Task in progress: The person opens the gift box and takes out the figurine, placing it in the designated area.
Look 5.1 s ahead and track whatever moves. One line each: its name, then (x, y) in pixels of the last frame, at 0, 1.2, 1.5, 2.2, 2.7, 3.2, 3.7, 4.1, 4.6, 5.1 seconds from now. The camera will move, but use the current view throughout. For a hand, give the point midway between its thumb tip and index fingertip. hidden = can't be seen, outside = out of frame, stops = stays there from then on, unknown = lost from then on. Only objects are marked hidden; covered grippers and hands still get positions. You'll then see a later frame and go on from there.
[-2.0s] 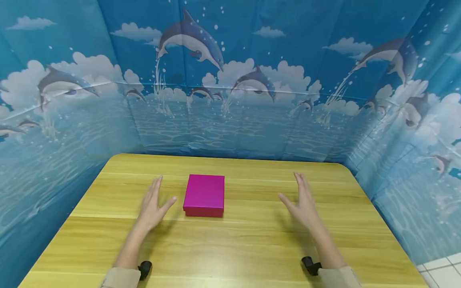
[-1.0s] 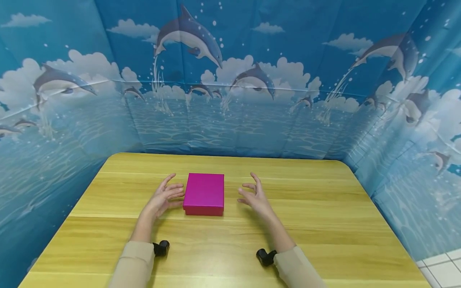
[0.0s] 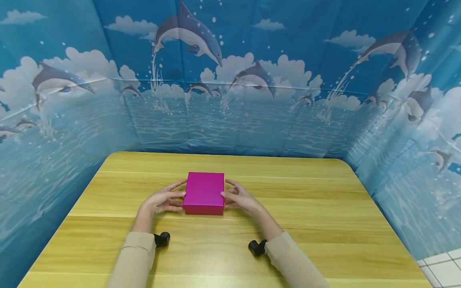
magenta gift box lid: (204, 190) (204, 189) (204, 188) (204, 187) (204, 186) (204, 186) (204, 185) (204, 183) (205, 180) (206, 177)
left hand: (192, 187) (192, 188) (193, 187) (193, 186) (193, 185) (193, 184) (193, 183) (193, 181) stops
right hand: (231, 186) (229, 187) (228, 186) (228, 184) (228, 183) (228, 183) (228, 181) (229, 179) (231, 177) (232, 173)

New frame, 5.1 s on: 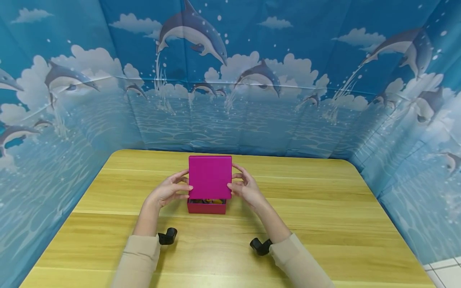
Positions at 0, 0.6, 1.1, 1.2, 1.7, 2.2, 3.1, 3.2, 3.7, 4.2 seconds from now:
magenta gift box lid: (210, 178) (212, 174) (214, 180) (214, 180) (211, 178) (201, 179) (170, 184) (167, 185) (154, 192) (147, 204)
left hand: (198, 178) (201, 176) (201, 172) (201, 171) (196, 170) (188, 173) (157, 178) (154, 178) (140, 187) (135, 198)
right hand: (236, 173) (240, 173) (243, 173) (243, 173) (239, 174) (229, 175) (198, 180) (195, 181) (182, 188) (174, 199)

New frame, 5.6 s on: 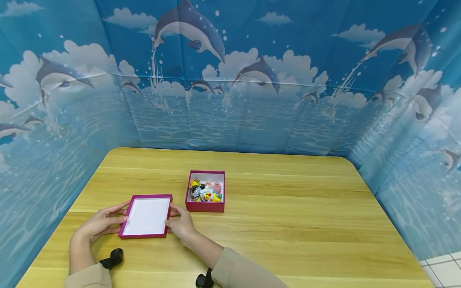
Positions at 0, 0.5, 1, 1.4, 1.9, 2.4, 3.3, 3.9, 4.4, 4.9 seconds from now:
magenta gift box lid: (147, 216) (148, 216) (136, 214) stops
left hand: (137, 209) (137, 209) (128, 201) (136, 189) (170, 180) (189, 182) (194, 185) stops
right hand: (174, 212) (175, 213) (176, 209) (196, 184) (211, 174) (223, 177) (220, 180) (221, 180) (221, 179) (222, 172)

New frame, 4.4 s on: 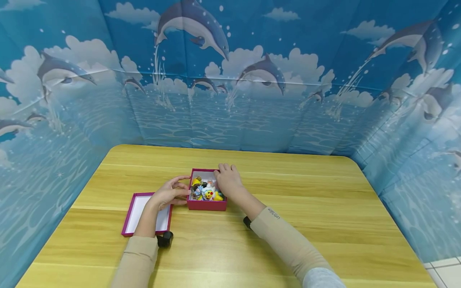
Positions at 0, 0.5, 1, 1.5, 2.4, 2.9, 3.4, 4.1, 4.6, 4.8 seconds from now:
small pink figurine: hidden hidden (228, 171) (242, 179) (244, 183) stops
right hand: (224, 178) (225, 172) (237, 169) (250, 175) (253, 180) (253, 179) (237, 174) (210, 186) (206, 185) (205, 186)

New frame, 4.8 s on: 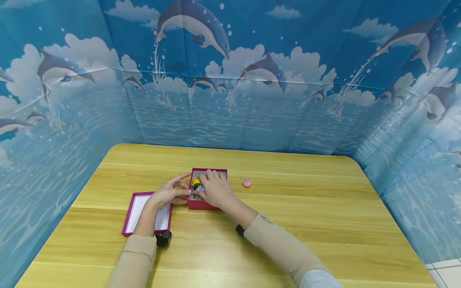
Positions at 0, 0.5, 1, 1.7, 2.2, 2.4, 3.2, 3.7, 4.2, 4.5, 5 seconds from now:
small pale blue figurine: (200, 189) (200, 189) (200, 188) (199, 182) (217, 176) (225, 175) (257, 177) (262, 185) stops
right hand: (205, 185) (205, 185) (204, 186) (205, 181) (223, 176) (232, 174) (263, 176) (269, 183) stops

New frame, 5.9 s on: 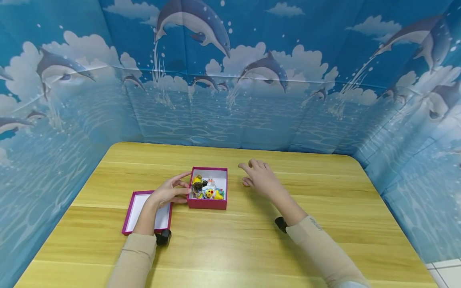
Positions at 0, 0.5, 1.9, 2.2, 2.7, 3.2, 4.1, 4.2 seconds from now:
right hand: (247, 173) (226, 184) (218, 193) stops

